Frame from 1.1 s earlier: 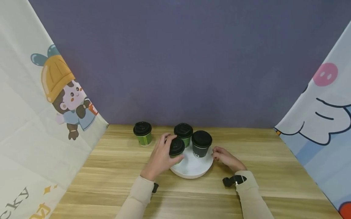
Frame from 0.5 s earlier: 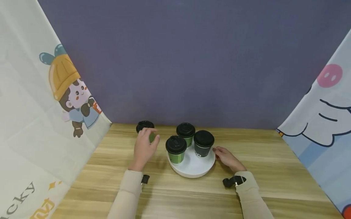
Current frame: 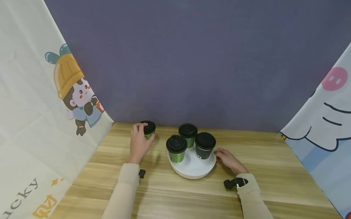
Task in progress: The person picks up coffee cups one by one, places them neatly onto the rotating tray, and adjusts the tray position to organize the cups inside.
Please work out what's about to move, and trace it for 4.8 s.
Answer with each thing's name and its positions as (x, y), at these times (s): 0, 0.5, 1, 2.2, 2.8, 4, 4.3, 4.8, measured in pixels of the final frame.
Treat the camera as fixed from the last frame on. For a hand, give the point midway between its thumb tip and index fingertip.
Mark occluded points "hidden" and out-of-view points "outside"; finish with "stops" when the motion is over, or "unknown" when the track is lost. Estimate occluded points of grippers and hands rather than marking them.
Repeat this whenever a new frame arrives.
green paper coffee cup with black lid: (148, 131) (150, 132) (150, 132) (147, 136) (151, 137) (155, 140) (156, 142) (164, 146)
green paper coffee cup with black lid: (177, 148) (176, 148) (176, 147) (175, 146) (175, 144) (175, 142) (176, 141) (177, 140)
left hand: (151, 130) (152, 124) (152, 125) (150, 131) (154, 131) (158, 133) (159, 134) (168, 139)

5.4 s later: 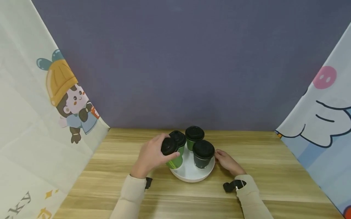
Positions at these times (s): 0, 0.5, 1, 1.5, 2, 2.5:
green paper coffee cup with black lid: (172, 152) (175, 156) (180, 159) (181, 163) (185, 163) (185, 163)
left hand: (176, 147) (180, 152) (184, 154) (186, 159) (192, 161) (192, 160)

